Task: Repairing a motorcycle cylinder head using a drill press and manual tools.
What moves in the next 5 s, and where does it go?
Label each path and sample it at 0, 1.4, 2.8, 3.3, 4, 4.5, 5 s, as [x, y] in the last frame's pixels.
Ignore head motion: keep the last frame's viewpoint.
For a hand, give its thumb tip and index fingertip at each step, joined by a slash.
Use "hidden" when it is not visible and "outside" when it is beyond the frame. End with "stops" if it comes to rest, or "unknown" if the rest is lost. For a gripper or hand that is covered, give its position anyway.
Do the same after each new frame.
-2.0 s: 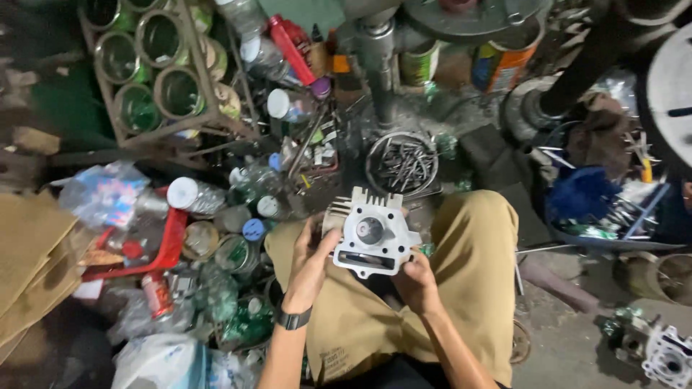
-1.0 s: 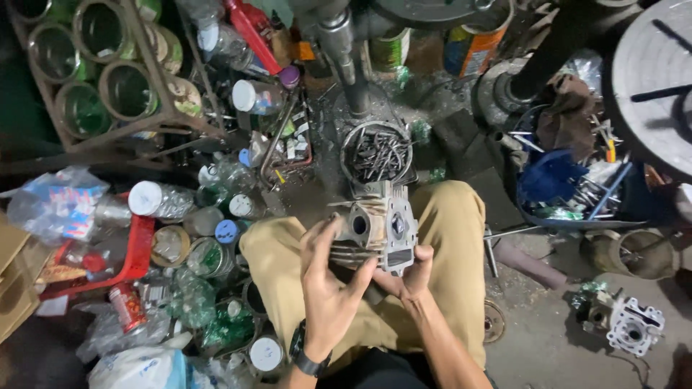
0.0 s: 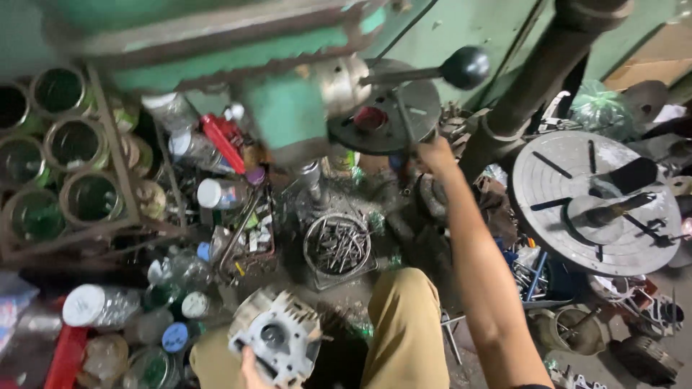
finned metal cylinder head: [276, 338] [335, 384] [289, 328] [312, 353] [284, 319] [347, 289] [334, 252]
large steel combination wrench: [405, 121] [353, 257] [314, 292] [375, 231] [333, 203] stops
left hand: [265, 351]/[264, 327] outside/[325, 373] [295, 355]/[235, 312] [281, 346]/[294, 333] [258, 347]/[274, 324] [303, 298]/[302, 266] [301, 236]/[312, 237]
right hand: [415, 143]/[417, 145] [352, 301]/[358, 300] [328, 356]/[346, 281] [388, 245]/[391, 223] [352, 323]/[365, 271] [396, 295]/[350, 302] [377, 285]/[375, 279]

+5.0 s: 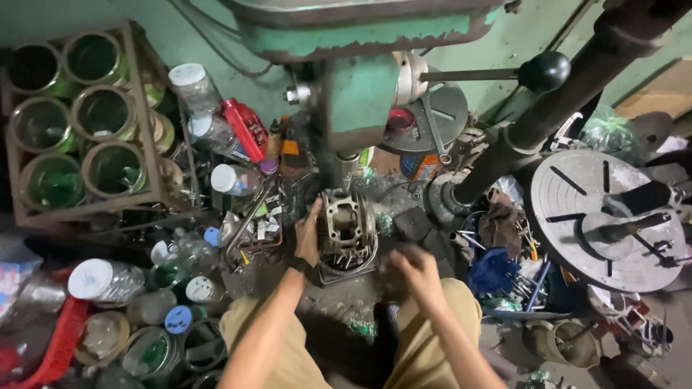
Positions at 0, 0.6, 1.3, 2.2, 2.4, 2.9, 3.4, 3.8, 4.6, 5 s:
finned metal cylinder head: [347, 223] [350, 189] [351, 193] [362, 195] [362, 193] [364, 193] [355, 185] [361, 185] [351, 200] [352, 206]
large steel combination wrench: [432, 124] [432, 124] [432, 124] [437, 178] [386, 184] [323, 185] [336, 129] [361, 137] [385, 160] [348, 198]
left hand: [317, 203]/[326, 206] [321, 174]/[329, 175] [327, 175]/[337, 177] [327, 177]/[336, 179] [328, 176]/[337, 181] [328, 184]/[328, 186] [345, 195]/[338, 172] [351, 205]/[335, 171] [316, 181]/[323, 182] [320, 190]/[326, 194]
right hand: [393, 254]/[390, 249] [346, 162]/[355, 155] [350, 160]/[364, 155] [445, 219]/[441, 216] [418, 217]/[416, 215] [340, 205]/[333, 207] [292, 149]/[281, 150] [296, 149]/[285, 149] [396, 215]/[404, 185] [421, 113]/[412, 109]

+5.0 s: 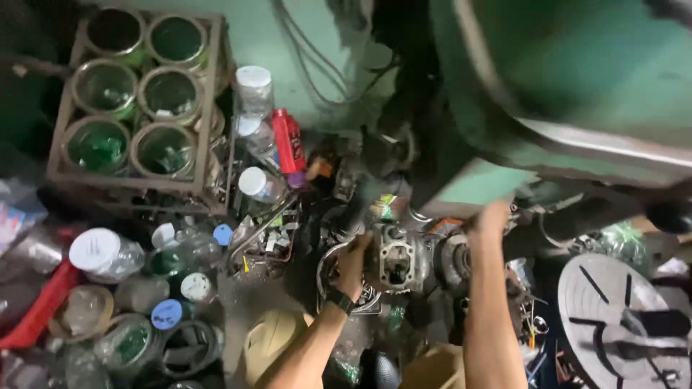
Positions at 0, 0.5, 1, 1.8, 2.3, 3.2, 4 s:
finned metal cylinder head: [396, 260] [402, 257] [404, 253] [398, 272] [405, 260] [410, 263] [411, 258]
large steel combination wrench: [460, 291] [427, 307] [418, 306] [455, 301] [478, 298] [435, 241] [426, 299]
left hand: [368, 235]/[370, 240] [372, 235]/[373, 242] [376, 231]/[375, 236] [372, 245]/[378, 247] [376, 237]/[379, 247] [376, 233]/[375, 239] [378, 239]/[382, 249]
right hand: [490, 190]/[481, 183] [431, 314]/[425, 300] [415, 283]/[409, 278] [472, 229]/[459, 229] [495, 296]/[485, 287] [454, 198]/[448, 194] [423, 282]/[425, 270]

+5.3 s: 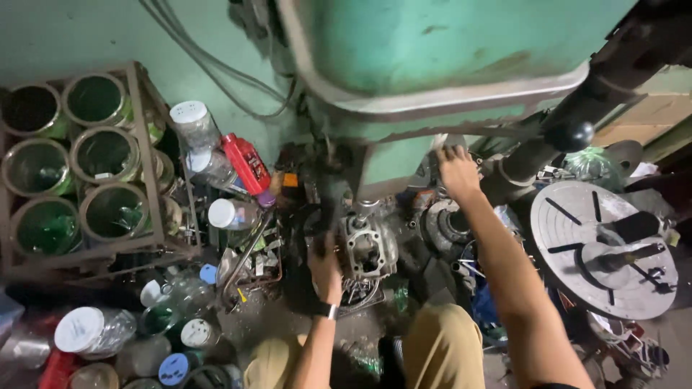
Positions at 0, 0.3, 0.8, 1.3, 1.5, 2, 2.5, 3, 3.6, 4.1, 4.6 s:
finned metal cylinder head: [365, 246] [361, 241] [349, 233] [361, 240] [370, 244] [371, 244] [366, 244] [366, 243] [358, 244] stops
left hand: [328, 235]/[326, 233] [291, 185]/[267, 170] [323, 115]/[322, 100] [329, 180]/[326, 157] [369, 174]/[362, 157] [397, 170]/[397, 163] [398, 168]/[394, 158] [392, 163]/[391, 152] [318, 221]/[324, 224] [322, 219]/[341, 226] [322, 220]/[340, 220]
right hand: [447, 166]/[443, 145] [392, 189]/[394, 172] [351, 235]/[354, 196] [364, 233]/[356, 196] [370, 239]/[362, 202] [373, 238]/[362, 207] [368, 240]/[361, 206] [369, 239]/[360, 206] [365, 242]/[360, 211] [362, 238]/[356, 213] [360, 237]/[353, 211]

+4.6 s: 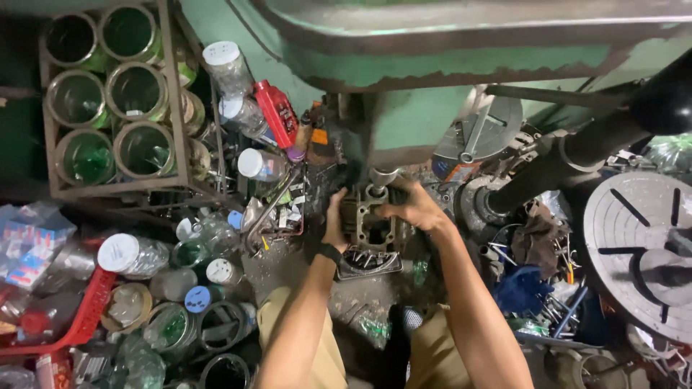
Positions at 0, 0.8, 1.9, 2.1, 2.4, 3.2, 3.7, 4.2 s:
finned metal cylinder head: [374, 221] [371, 220] [397, 221] [394, 221] [395, 222] [388, 219] [390, 212] [392, 218]
left hand: [342, 190]/[362, 193] [337, 192]/[347, 190] [437, 147]/[454, 95] [439, 141]/[448, 106] [431, 141]/[435, 133] [317, 171]/[329, 159] [350, 189]/[371, 200] [352, 189]/[372, 189]
right hand: [379, 215]/[376, 185] [383, 212]/[381, 183] [395, 214]/[386, 180] [394, 215]/[385, 183] [394, 214]/[386, 188] [390, 216]/[389, 188] [398, 210]/[403, 198] [398, 211]/[394, 197]

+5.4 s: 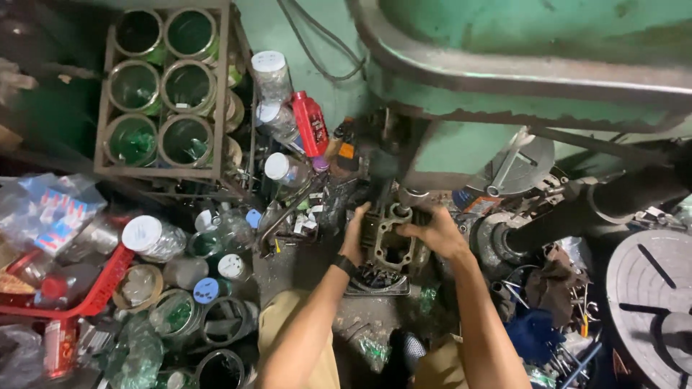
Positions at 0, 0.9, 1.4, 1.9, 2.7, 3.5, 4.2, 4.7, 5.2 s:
finned metal cylinder head: [394, 240] [394, 237] [395, 241] [393, 241] [393, 245] [405, 254] [410, 248] [415, 245] [416, 244]
left hand: [366, 204]/[387, 213] [368, 202]/[389, 209] [367, 203]/[386, 211] [363, 205]/[378, 210] [364, 207]/[378, 216] [471, 184]/[500, 138] [470, 167]/[478, 157] [464, 165]/[468, 158] [465, 165]/[471, 160]
right hand: [401, 232]/[401, 208] [403, 229]/[403, 206] [405, 229]/[406, 204] [404, 231]/[406, 204] [402, 235]/[408, 205] [407, 244]/[401, 213] [406, 235]/[402, 230] [414, 234]/[410, 234] [414, 232]/[410, 233]

